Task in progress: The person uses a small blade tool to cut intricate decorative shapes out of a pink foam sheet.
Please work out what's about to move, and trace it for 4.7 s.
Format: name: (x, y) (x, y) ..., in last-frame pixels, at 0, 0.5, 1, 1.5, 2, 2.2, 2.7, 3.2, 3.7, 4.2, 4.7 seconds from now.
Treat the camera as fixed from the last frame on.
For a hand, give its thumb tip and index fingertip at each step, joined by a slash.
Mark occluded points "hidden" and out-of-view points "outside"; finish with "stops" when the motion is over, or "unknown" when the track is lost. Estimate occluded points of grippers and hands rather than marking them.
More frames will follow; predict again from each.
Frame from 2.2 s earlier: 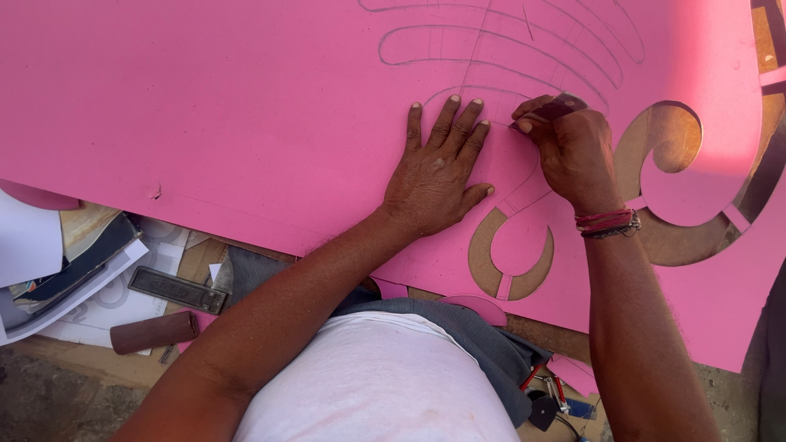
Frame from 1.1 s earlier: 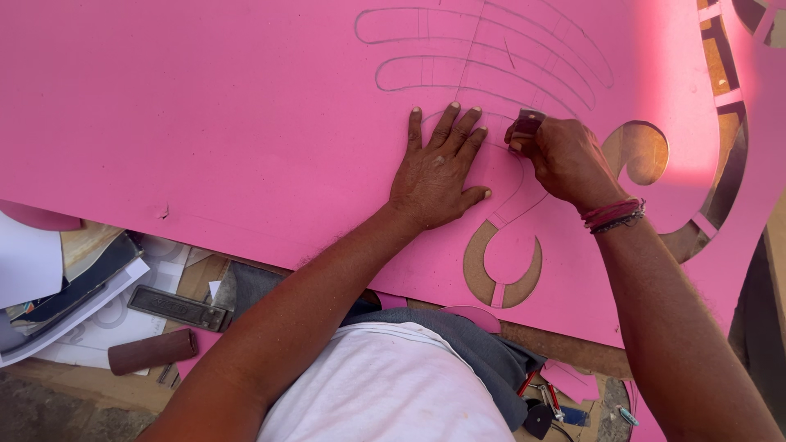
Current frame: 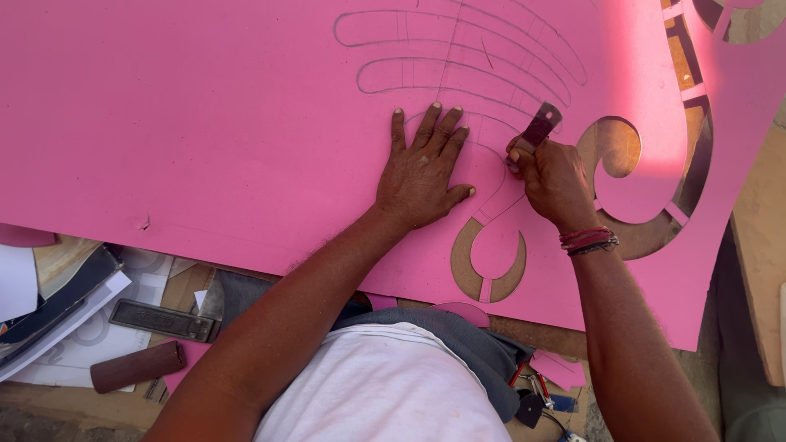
flat metal cutting blade: (534, 133) (549, 141) (554, 152) (556, 170) (554, 181) (549, 185) (540, 194) (557, 218) (576, 165) (521, 118) (491, 119)
right hand: (510, 147)/(517, 168) (523, 155)/(518, 161) (524, 162)/(518, 169) (522, 175)/(517, 180) (514, 182)/(509, 192) (510, 185)/(507, 196) (504, 196)/(496, 201) (525, 205)/(515, 203) (541, 159)/(534, 151) (495, 128)/(492, 127) (493, 132)/(487, 128)

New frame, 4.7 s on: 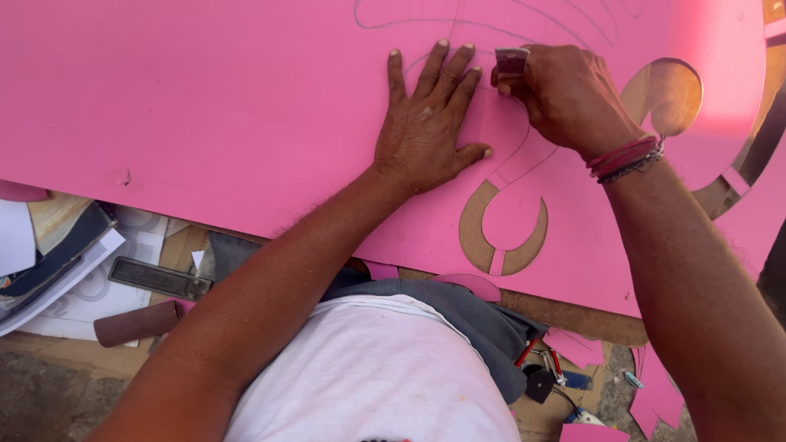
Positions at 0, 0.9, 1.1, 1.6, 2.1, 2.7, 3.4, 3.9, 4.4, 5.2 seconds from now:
flat metal cutting blade: (510, 65) (540, 68) (549, 65) (575, 72) (589, 104) (575, 140) (596, 176) (645, 246) (617, 162) (607, 139)
left hand: (492, 154)/(473, 66) (492, 155)/(474, 71) (491, 154)/(471, 70) (491, 154)/(472, 69) (490, 153)/(470, 70) (489, 157)/(468, 71) (484, 155)/(465, 71) (509, 200)/(531, 153) (498, 202)/(514, 128) (497, 200)/(509, 123)
right hand: (511, 81)/(505, 76) (536, 96)/(535, 103) (536, 97)/(549, 113) (543, 102)/(549, 124) (549, 119)/(542, 134) (533, 152)/(524, 159) (555, 167)/(543, 167) (618, 219)/(598, 204) (589, 146)/(587, 149) (573, 144)/(575, 137)

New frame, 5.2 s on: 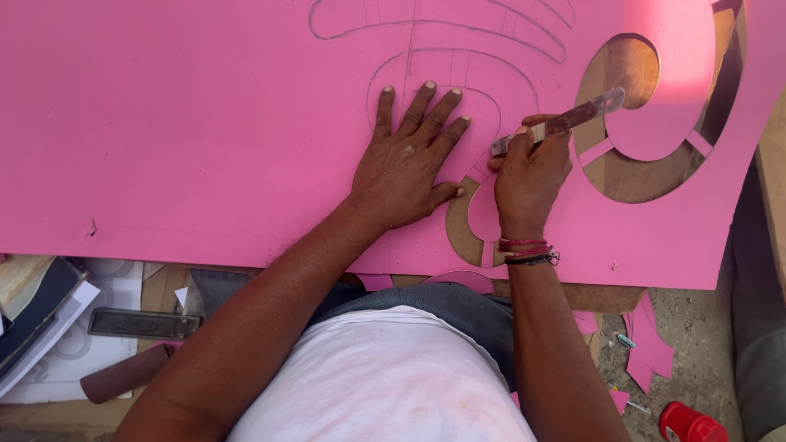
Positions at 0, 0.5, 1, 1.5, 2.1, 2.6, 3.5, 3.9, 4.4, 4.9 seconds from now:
flat metal cutting blade: (558, 123) (536, 135) (559, 165) (516, 156) (494, 139) (488, 217) (600, 116) (594, 101) (552, 156) (561, 175)
right hand: (526, 131)/(528, 124) (501, 141)/(502, 141) (519, 154)/(518, 152) (483, 153)/(482, 151) (488, 157)/(484, 151) (487, 198)/(481, 181) (565, 113)/(561, 114) (560, 115)/(557, 111) (517, 157)/(511, 159) (533, 163)/(528, 159)

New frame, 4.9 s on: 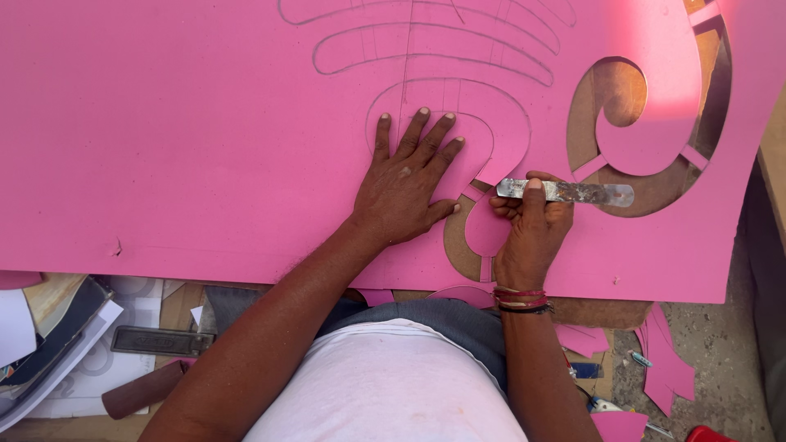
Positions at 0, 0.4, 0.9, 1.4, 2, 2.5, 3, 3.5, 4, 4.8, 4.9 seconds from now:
flat metal cutting blade: (565, 192) (539, 185) (550, 189) (558, 209) (516, 87) (483, 90) (460, 93) (468, 95) (484, 92) (510, 92) (511, 91)
left hand: (459, 211)/(459, 137) (440, 203)/(443, 134) (439, 200)/(439, 133) (433, 202)/(434, 135) (446, 202)/(431, 132) (446, 203)/(430, 132) (448, 205)/(428, 132) stops
right hand: (537, 181)/(532, 176) (514, 178)/(507, 174) (525, 179)/(513, 174) (532, 199)/(526, 192) (485, 95)/(479, 93) (460, 103)/(458, 105) (445, 106)/(447, 106) (460, 110)/(459, 111) (482, 114)/(482, 118) (487, 115)/(487, 130) (488, 117)/(490, 134)

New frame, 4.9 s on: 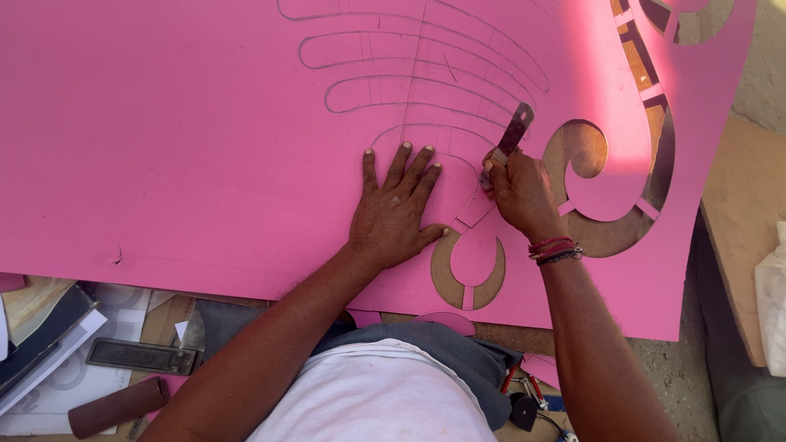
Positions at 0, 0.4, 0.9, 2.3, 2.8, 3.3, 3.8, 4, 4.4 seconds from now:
flat metal cutting blade: (508, 140) (517, 159) (540, 123) (475, 102) (503, 107) (519, 114) (559, 122) (554, 131) (534, 123)
right hand: (488, 160)/(488, 175) (492, 176)/(489, 187) (506, 129)/(500, 127) (474, 120)/(469, 122) (500, 128)/(499, 134) (508, 138)/(511, 145) (526, 136)/(527, 146) (528, 143)/(523, 148) (511, 136)/(514, 142)

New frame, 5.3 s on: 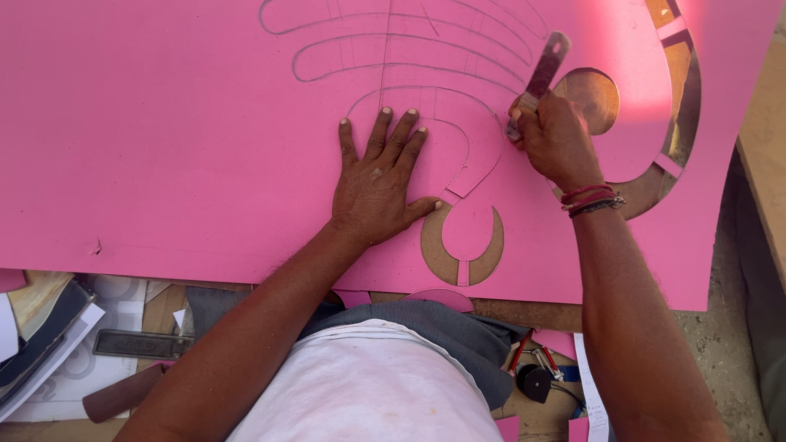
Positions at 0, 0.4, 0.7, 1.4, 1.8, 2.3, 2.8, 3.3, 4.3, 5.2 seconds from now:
flat metal cutting blade: (539, 81) (551, 107) (564, 140) (572, 142) (576, 135) (605, 124) (612, 145) (618, 156) (624, 160) (601, 97)
curved pink foam cutout: (486, 140) (486, 140) (486, 140) (486, 132) (489, 130) (514, 104) (531, 75) (527, 123) (513, 131) (157, 40)
left hand: (445, 210)/(418, 129) (444, 210)/(418, 130) (442, 211)/(419, 132) (442, 209)/(419, 130) (441, 204)/(423, 128) (457, 127)/(450, 77) (460, 73)/(469, 58) (484, 115)/(486, 108) (479, 112)/(483, 107) (469, 136)/(466, 79)
right hand: (511, 107)/(519, 123) (524, 127)/(521, 138) (529, 145)/(521, 148) (544, 143)/(521, 133) (542, 134)/(512, 131) (581, 114)/(548, 112) (579, 136)/(557, 124) (586, 142)/(565, 131) (588, 146)/(567, 136) (552, 96)/(553, 86)

